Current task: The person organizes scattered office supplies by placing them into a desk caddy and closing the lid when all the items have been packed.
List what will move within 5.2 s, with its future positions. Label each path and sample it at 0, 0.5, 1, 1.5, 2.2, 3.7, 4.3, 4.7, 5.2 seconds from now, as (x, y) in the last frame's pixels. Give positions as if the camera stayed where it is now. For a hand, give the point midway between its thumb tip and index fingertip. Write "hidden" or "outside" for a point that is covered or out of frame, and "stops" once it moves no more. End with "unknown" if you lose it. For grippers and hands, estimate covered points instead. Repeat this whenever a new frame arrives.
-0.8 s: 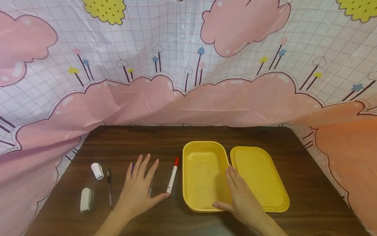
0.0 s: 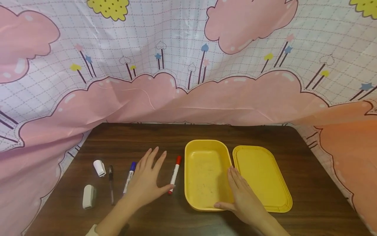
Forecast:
white marker with red cap: (175, 174) (175, 174) (175, 174) (175, 174) (170, 162) (205, 157) (220, 178) (223, 182) (224, 183)
left hand: (174, 168) (178, 169) (178, 174) (177, 176) (170, 169) (208, 165) (222, 182) (224, 186) (227, 187)

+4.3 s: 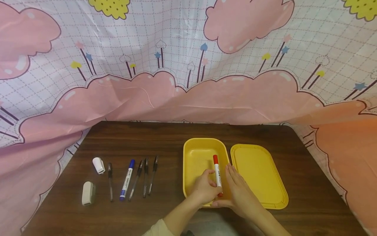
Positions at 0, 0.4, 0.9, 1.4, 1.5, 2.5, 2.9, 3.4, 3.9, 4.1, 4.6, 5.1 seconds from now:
left hand: (220, 179) (222, 183) (225, 184) (221, 174) (219, 170) (188, 143) (169, 144) (154, 150) (155, 165) (157, 169) (156, 170) (158, 176)

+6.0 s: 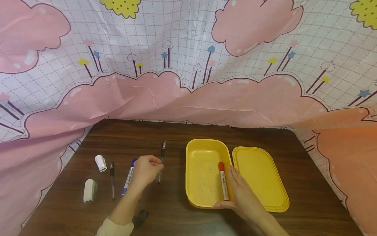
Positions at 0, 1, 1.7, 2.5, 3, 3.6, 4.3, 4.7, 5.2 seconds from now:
black gel pen: (161, 161) (204, 169) (215, 180) (216, 186) stops
left hand: (165, 164) (207, 171) (218, 182) (216, 191) (218, 189) (211, 168) (193, 149) (180, 140) (157, 139)

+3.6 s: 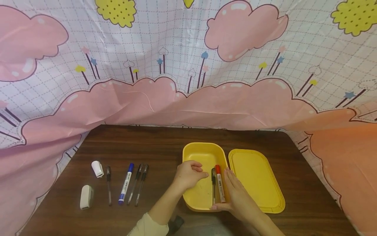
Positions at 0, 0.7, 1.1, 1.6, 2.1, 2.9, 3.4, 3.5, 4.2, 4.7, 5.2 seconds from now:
black gel pen: (141, 184) (141, 184) (141, 184) (141, 184) (141, 184) (141, 184) (140, 185) (141, 184) (145, 178) (156, 164) (178, 162)
left hand: (207, 170) (188, 151) (176, 143) (154, 142) (144, 155) (145, 176) (146, 179) (146, 180) (151, 173) (161, 160) (182, 157)

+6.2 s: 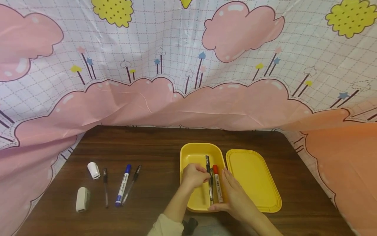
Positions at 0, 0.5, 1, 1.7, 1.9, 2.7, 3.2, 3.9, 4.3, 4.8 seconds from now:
black gel pen: (209, 178) (207, 185) stops
left hand: (210, 175) (207, 183) (207, 181) (207, 167) (204, 162) (173, 137) (146, 144) (138, 168) (138, 173) (138, 180)

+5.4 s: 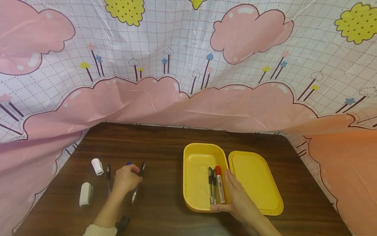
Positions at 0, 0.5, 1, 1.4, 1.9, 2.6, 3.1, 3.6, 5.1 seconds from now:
black gel pen: (138, 182) (145, 177) (158, 171) (175, 166) (193, 170) (204, 176) (208, 183) (205, 187) (202, 190)
left hand: (144, 175) (151, 169) (164, 159) (180, 155) (197, 159) (207, 166) (208, 173) (206, 176) (209, 162)

